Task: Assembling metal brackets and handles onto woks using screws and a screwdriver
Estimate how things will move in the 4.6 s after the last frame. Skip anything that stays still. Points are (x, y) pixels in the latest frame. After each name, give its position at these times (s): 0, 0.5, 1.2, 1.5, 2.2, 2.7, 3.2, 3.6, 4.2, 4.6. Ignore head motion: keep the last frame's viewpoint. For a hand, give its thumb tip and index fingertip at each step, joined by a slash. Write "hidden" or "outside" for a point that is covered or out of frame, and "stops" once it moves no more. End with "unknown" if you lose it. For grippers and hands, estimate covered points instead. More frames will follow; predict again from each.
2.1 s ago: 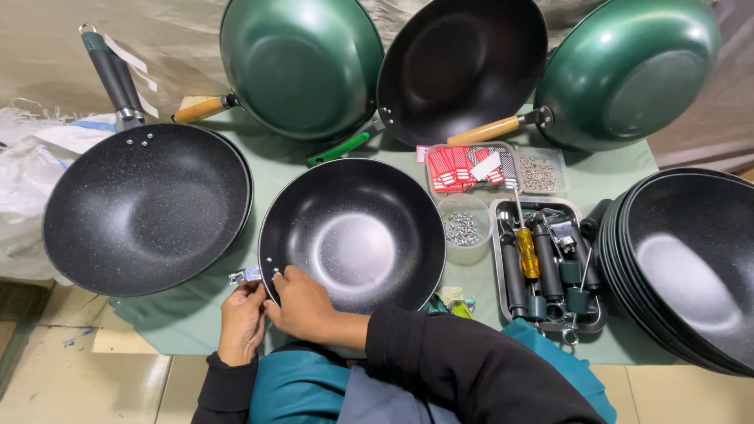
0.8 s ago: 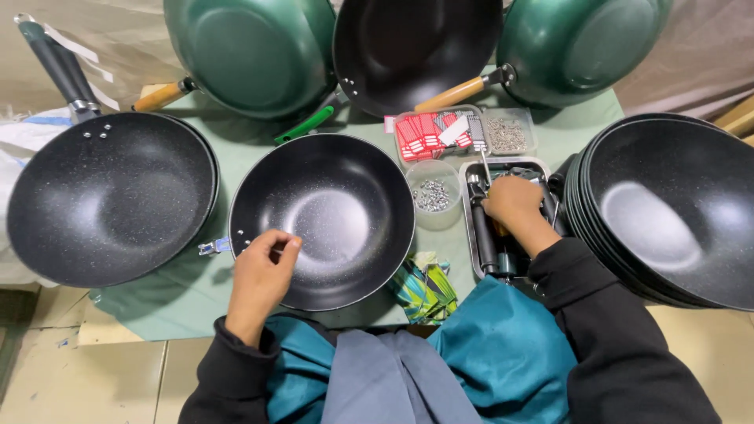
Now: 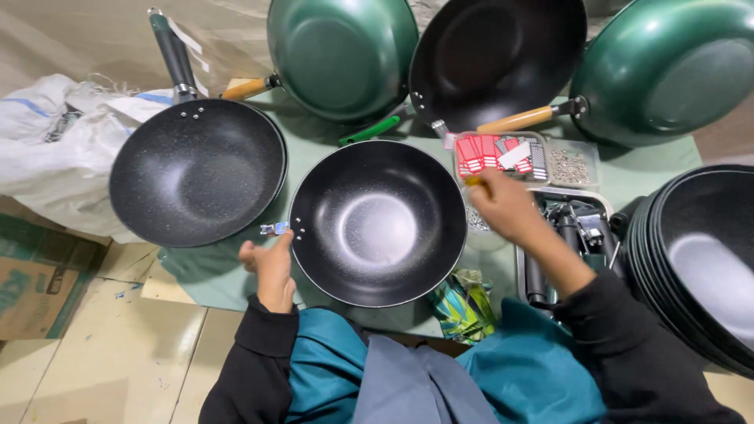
black wok with metal bracket: (378, 223) (380, 225) (393, 245) stops
yellow-handled screwdriver: (474, 181) (385, 244) (359, 216) (353, 214) (352, 220) stops
left hand: (289, 235)/(249, 245) (307, 243)/(297, 230) (312, 235)/(307, 230) (313, 238)/(308, 231) stops
right hand: (468, 189)/(472, 185) (399, 254)/(402, 254) (367, 226)/(371, 221) (364, 226)/(366, 216) (366, 233)/(363, 219) (366, 234)/(360, 217) (368, 237)/(358, 217) (367, 234)/(360, 220) (364, 234)/(361, 222) (363, 227)/(362, 225)

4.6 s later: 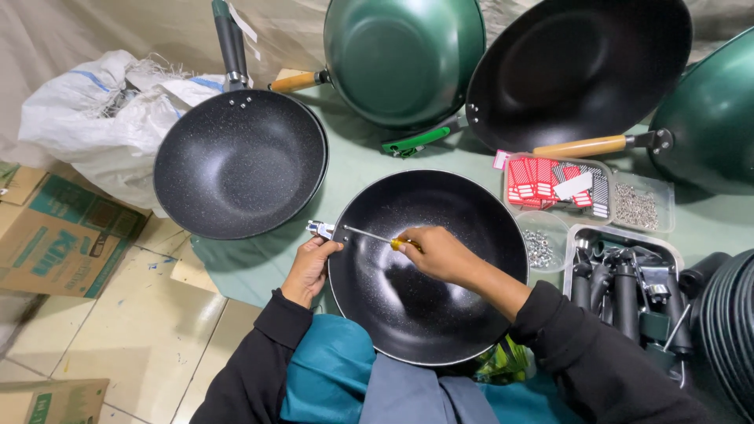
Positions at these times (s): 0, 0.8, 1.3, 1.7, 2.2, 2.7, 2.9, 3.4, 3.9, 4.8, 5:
left hand: (341, 248)/(340, 238) (342, 244)/(340, 238) (342, 245)/(339, 241) (342, 244)/(340, 238) (343, 242)/(341, 237) (338, 235)/(340, 235) (338, 234)/(339, 235) (337, 233)/(339, 234) (339, 237)/(339, 236) (343, 245)/(340, 240) (343, 244)/(340, 239)
right hand: (399, 247)/(397, 243) (398, 257)/(398, 239) (402, 261)/(394, 238) (402, 248)/(396, 238) (401, 257)/(396, 236) (399, 259)/(395, 239) (402, 248)/(397, 238) (398, 253)/(396, 226) (399, 251)/(395, 234) (401, 255)/(394, 232) (404, 255)/(394, 239)

